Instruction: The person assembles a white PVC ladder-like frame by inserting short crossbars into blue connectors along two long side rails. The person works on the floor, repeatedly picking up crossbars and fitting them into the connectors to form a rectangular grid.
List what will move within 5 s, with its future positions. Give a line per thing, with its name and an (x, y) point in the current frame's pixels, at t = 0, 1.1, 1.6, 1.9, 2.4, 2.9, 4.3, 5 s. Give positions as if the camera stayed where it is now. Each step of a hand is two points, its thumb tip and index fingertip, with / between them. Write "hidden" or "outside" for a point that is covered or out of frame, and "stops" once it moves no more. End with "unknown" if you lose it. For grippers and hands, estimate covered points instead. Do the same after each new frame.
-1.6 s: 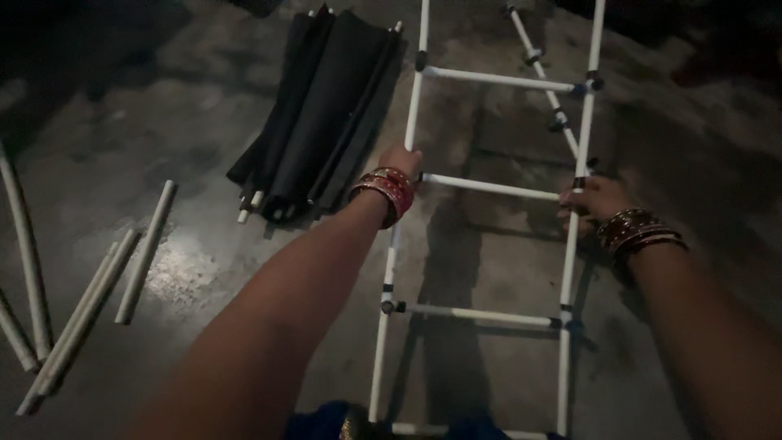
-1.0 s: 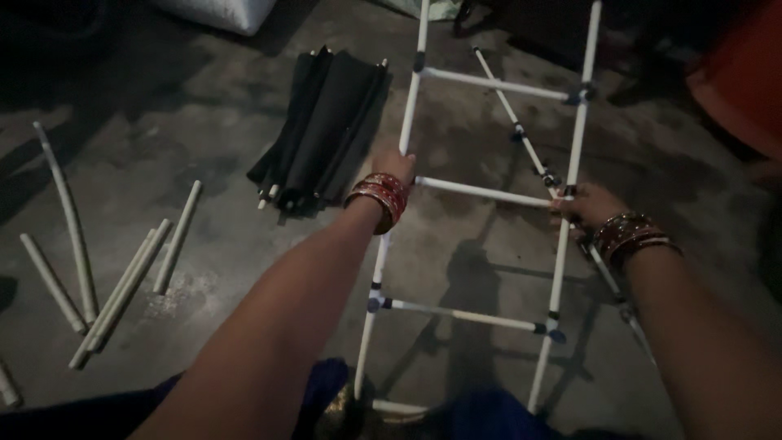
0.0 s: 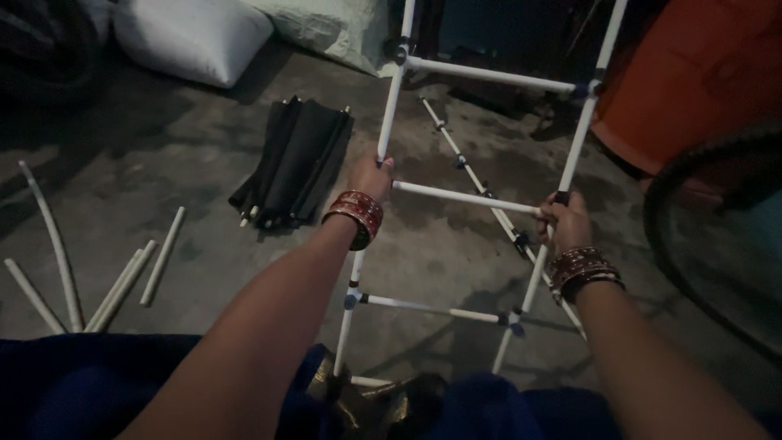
white PVC ladder-like frame: (469, 199) (456, 204) (450, 208) (447, 206) (449, 215) (450, 217) (426, 133) (424, 137)
left hand: (390, 160)/(385, 156) (377, 176)/(368, 164) (369, 182)/(363, 177) (367, 183)/(362, 182) (372, 185)/(365, 179) (366, 195)/(361, 195) (343, 97)/(335, 99) (344, 110)/(335, 110)
right hand: (547, 206)/(554, 199) (534, 199)/(540, 192) (524, 199)/(531, 190) (522, 200)/(529, 191) (527, 211)/(532, 203) (521, 234)/(516, 244) (484, 185)/(484, 182) (497, 113)/(487, 138)

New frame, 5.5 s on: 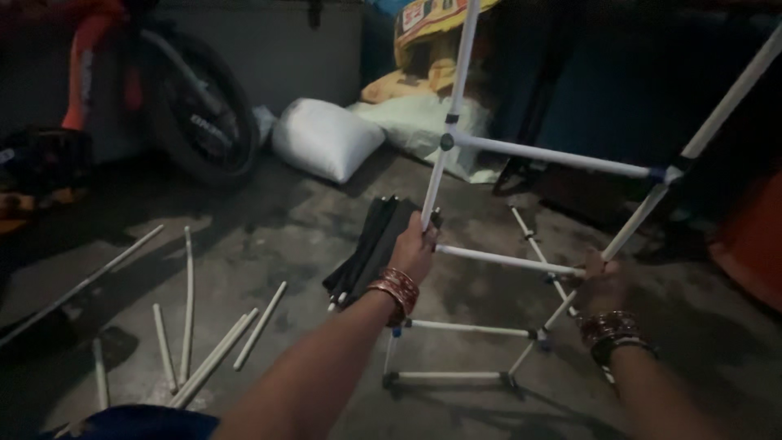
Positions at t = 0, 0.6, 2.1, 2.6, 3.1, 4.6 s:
white PVC ladder-like frame: (511, 262) (523, 265) (519, 259) (517, 260) (519, 261) (528, 253)
left hand: (433, 228)/(427, 226) (452, 164)/(452, 168) (440, 216)/(435, 216) (437, 219)/(434, 221) (439, 216)/(444, 225) (428, 288)/(422, 291)
right hand: (596, 250)/(588, 267) (669, 200)/(633, 219) (620, 235)/(595, 263) (613, 245)/(602, 278) (605, 247)/(602, 278) (570, 317)/(560, 333)

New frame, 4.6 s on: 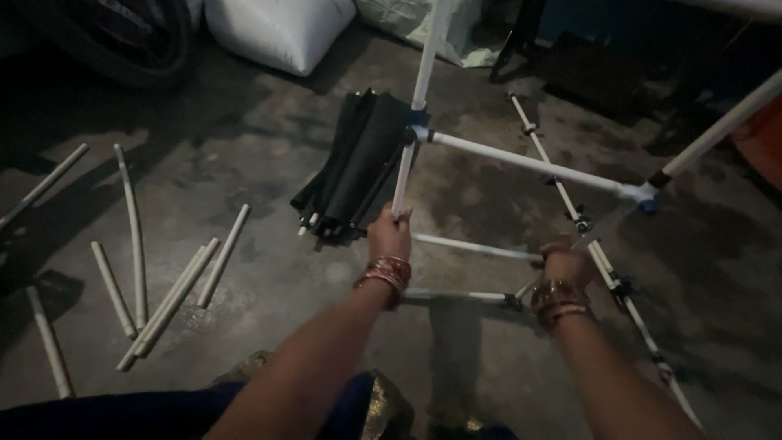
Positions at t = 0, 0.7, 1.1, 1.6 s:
white PVC ladder-like frame: (525, 163) (534, 183) (530, 177) (526, 158)
left hand: (410, 209)/(402, 211) (411, 219)/(399, 219) (411, 215)/(400, 217) (411, 166)/(414, 174)
right hand: (565, 232)/(552, 248) (581, 240)/(574, 273) (565, 243)/(563, 263) (591, 205)/(600, 198)

